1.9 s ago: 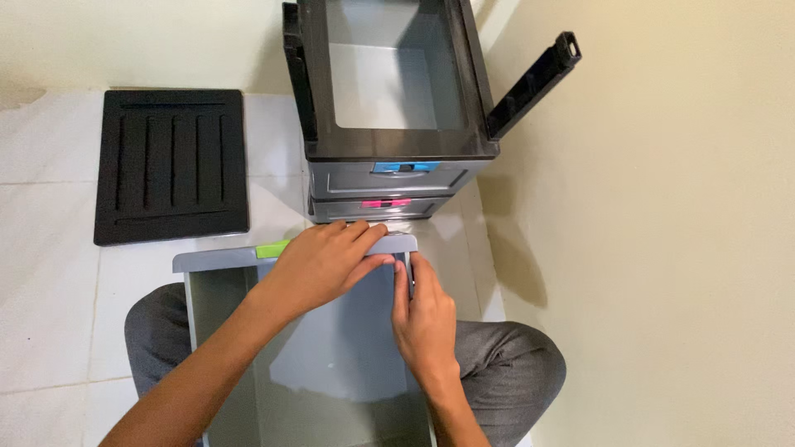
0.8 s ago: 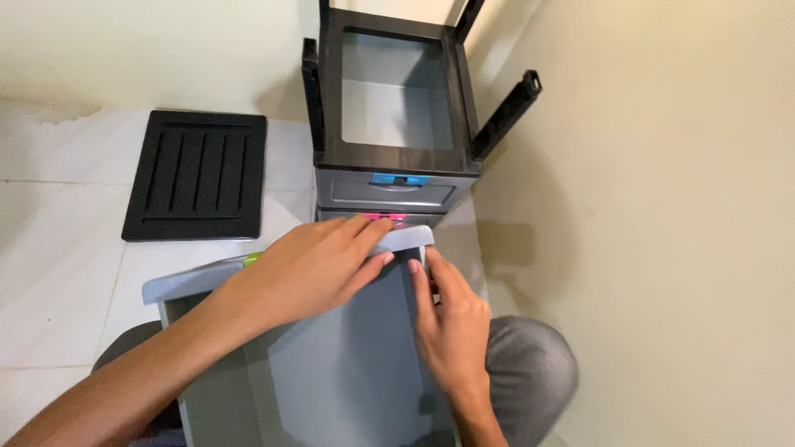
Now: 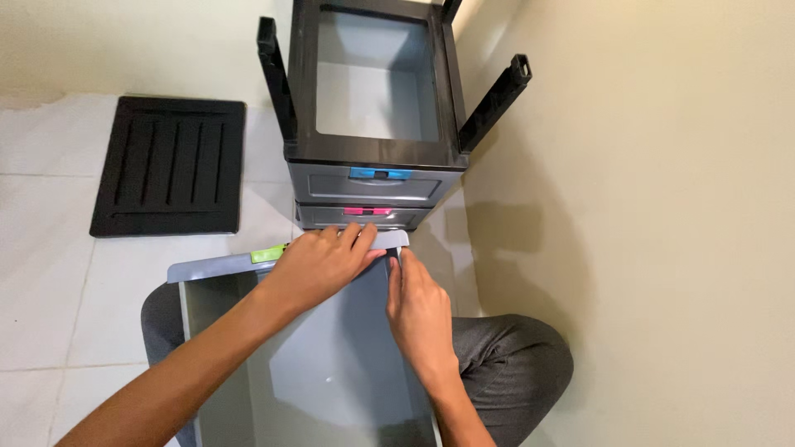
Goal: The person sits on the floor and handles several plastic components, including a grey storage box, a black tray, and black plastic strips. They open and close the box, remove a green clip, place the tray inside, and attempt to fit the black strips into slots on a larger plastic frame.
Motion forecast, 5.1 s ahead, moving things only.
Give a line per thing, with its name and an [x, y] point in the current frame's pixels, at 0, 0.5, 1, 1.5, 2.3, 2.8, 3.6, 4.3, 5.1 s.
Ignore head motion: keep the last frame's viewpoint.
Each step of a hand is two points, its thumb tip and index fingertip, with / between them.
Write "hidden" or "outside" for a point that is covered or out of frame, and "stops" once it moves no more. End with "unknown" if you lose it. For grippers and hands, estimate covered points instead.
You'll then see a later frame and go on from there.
grey plastic drawer with green latch: [304, 348] [312, 337] [311, 336] [339, 332] [346, 329] [356, 332] [360, 330] [337, 317] [309, 306]
left hand: [380, 257]/[361, 232] [379, 245]/[356, 230] [381, 253]/[350, 229] [257, 269]/[232, 238] [277, 272]/[265, 245] [293, 265]/[283, 267] [296, 275]/[287, 271] [297, 298]/[275, 251] [215, 226]/[220, 221]
right hand: [393, 265]/[404, 251] [390, 267]/[398, 254] [403, 273]/[412, 258] [426, 265]/[432, 255] [296, 252]/[297, 217] [304, 250]/[315, 221] [310, 239]/[330, 219] [315, 243]/[333, 207] [451, 281]/[477, 238]

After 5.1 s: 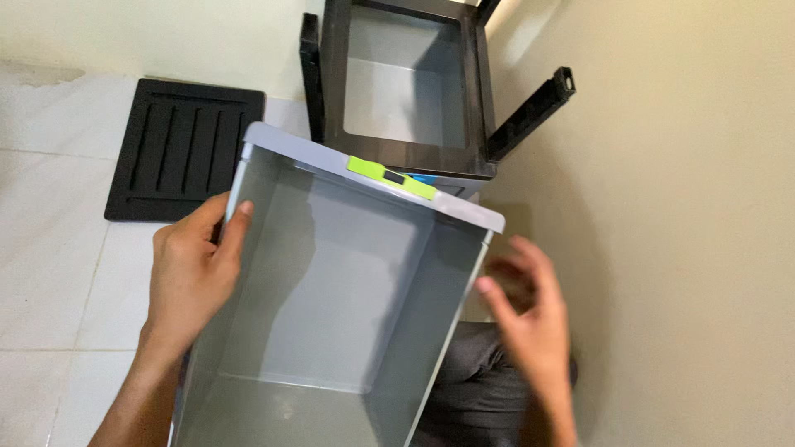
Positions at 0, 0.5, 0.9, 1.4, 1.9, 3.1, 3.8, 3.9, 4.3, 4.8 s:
grey plastic drawer with green latch: [335, 298] [353, 320] [342, 332] [340, 342] [362, 354] [368, 351] [367, 341] [368, 340] [370, 334] [371, 331]
left hand: [247, 211]/[250, 206] [275, 240]/[243, 212] [432, 292]/[422, 264] [408, 259]/[405, 249] [348, 256]/[368, 247] [372, 295]/[345, 249] [395, 336]/[369, 269] [394, 328]/[377, 275] [389, 328]/[385, 287] [390, 326]/[386, 289]
right hand: [482, 281]/[510, 239] [463, 293]/[469, 274] [441, 308]/[451, 285] [423, 318]/[426, 299] [486, 301]/[482, 251] [399, 361]/[434, 287] [390, 345]/[420, 270] [388, 342]/[419, 270] [386, 336]/[421, 275] [397, 336]/[424, 273]

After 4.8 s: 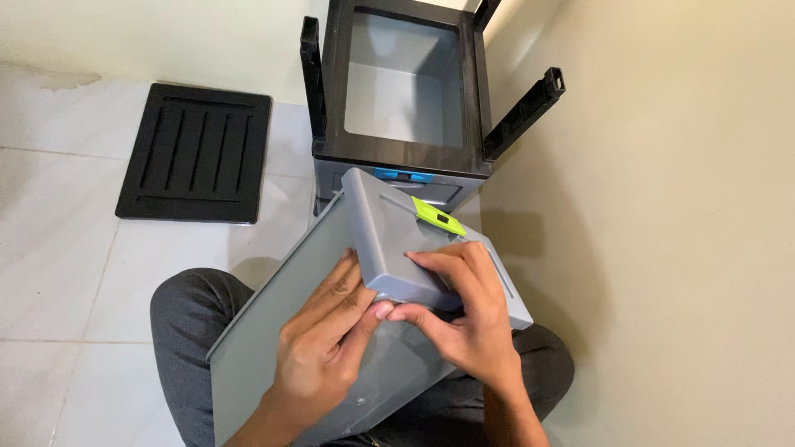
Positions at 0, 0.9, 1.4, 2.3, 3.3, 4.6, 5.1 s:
grey plastic drawer with green latch: [363, 310] [361, 307] [362, 311] [366, 283] [333, 255] [305, 262] [314, 256]
left hand: [382, 307]/[378, 271] [375, 309]/[378, 276] [375, 307]/[370, 270] [309, 300]/[305, 256] [223, 305]/[194, 294] [363, 331]/[309, 270] [369, 304]/[306, 258]
right hand: [388, 317]/[415, 255] [387, 296]/[418, 254] [397, 298]/[418, 251] [427, 317]/[459, 258] [426, 312]/[481, 273] [401, 256]/[414, 192] [416, 214]/[402, 222]

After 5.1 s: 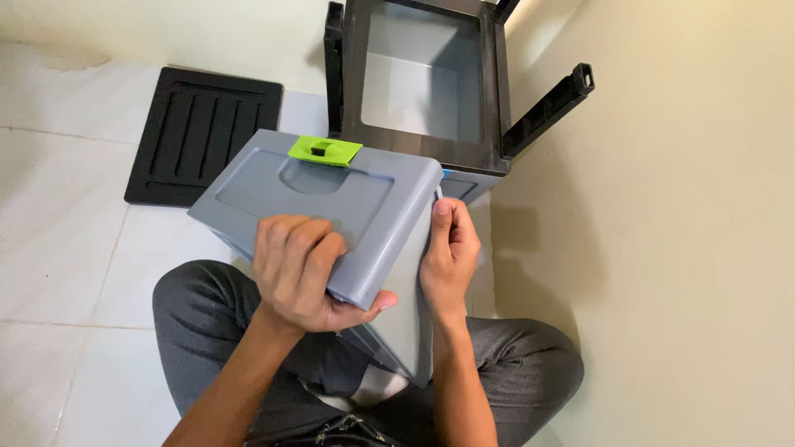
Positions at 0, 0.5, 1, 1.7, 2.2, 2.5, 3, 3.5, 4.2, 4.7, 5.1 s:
grey plastic drawer with green latch: [342, 242] [342, 257] [342, 253] [343, 247] [337, 237] [335, 245] [349, 290] [274, 361] [341, 367] [367, 364] [366, 358]
left hand: [401, 294]/[339, 244] [388, 298]/[331, 258] [386, 310]/[335, 249] [347, 303]/[355, 234] [367, 284]/[357, 231] [360, 303]/[351, 245] [320, 317]/[297, 253] [240, 278]/[211, 244] [327, 265]/[310, 242] [326, 286]/[336, 246] [332, 286]/[343, 250]
right hand: [444, 205]/[427, 213] [441, 219]/[427, 225] [441, 208]/[426, 215] [363, 298]/[412, 212] [376, 280]/[399, 238] [374, 293]/[399, 253] [416, 238]/[405, 248] [353, 341]/[342, 322] [409, 282]/[421, 283] [364, 288]/[357, 242] [361, 288]/[363, 254]

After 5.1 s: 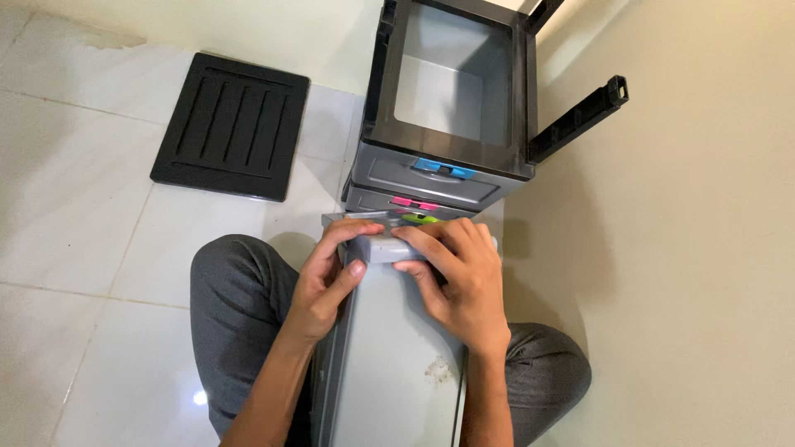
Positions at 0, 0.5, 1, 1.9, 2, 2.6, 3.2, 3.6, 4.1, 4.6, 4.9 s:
grey plastic drawer with green latch: [395, 333] [398, 331] [397, 333] [401, 329] [401, 328] [396, 326] [393, 332] [395, 333] [392, 330] [372, 326] [348, 329]
left hand: [364, 263]/[374, 230] [384, 276]/[389, 248] [379, 278]/[388, 247] [373, 309]/[401, 249] [375, 309]/[400, 250] [385, 324]/[403, 255] [394, 341]/[408, 261] [366, 282]/[375, 238] [286, 266]/[295, 224] [247, 296]/[254, 248] [323, 313]/[316, 269]
right hand: [394, 265]/[401, 231] [406, 270]/[415, 244] [400, 271]/[420, 252] [403, 277]/[427, 252] [397, 280]/[425, 251] [415, 279]/[434, 255] [417, 284]/[449, 261] [443, 311]/[481, 268] [538, 289]/[516, 258] [516, 264]/[504, 222] [460, 254]/[480, 223]

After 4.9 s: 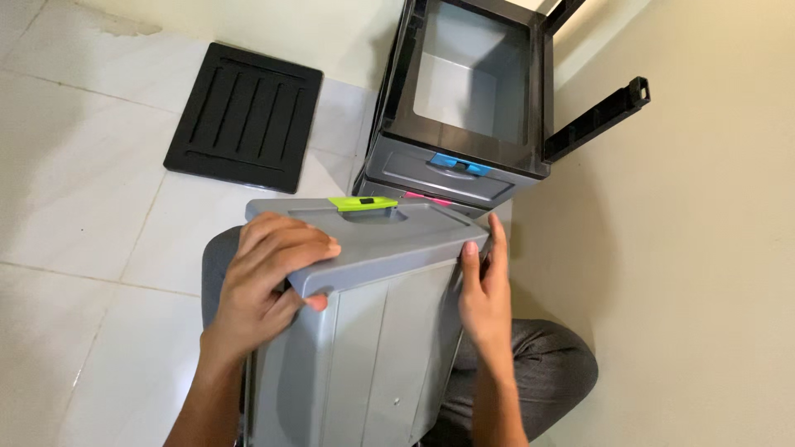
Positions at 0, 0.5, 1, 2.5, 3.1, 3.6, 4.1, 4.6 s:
grey plastic drawer with green latch: [358, 317] [357, 319] [357, 311] [288, 291] [228, 88] [229, 76] [251, 89] [268, 90]
left hand: [336, 299]/[329, 255] [327, 280]/[317, 245] [249, 218]/[257, 211] [174, 318]/[100, 276] [25, 130]/[19, 100] [109, 113]/[92, 61] [158, 129]/[143, 80] [201, 150]/[180, 114]
right hand: [470, 246]/[491, 216] [459, 248]/[481, 224] [449, 265]/[494, 243] [419, 218]/[424, 188] [384, 83]/[417, 33] [339, 95]/[349, 86] [318, 131]/[331, 115] [323, 166]/[335, 147]

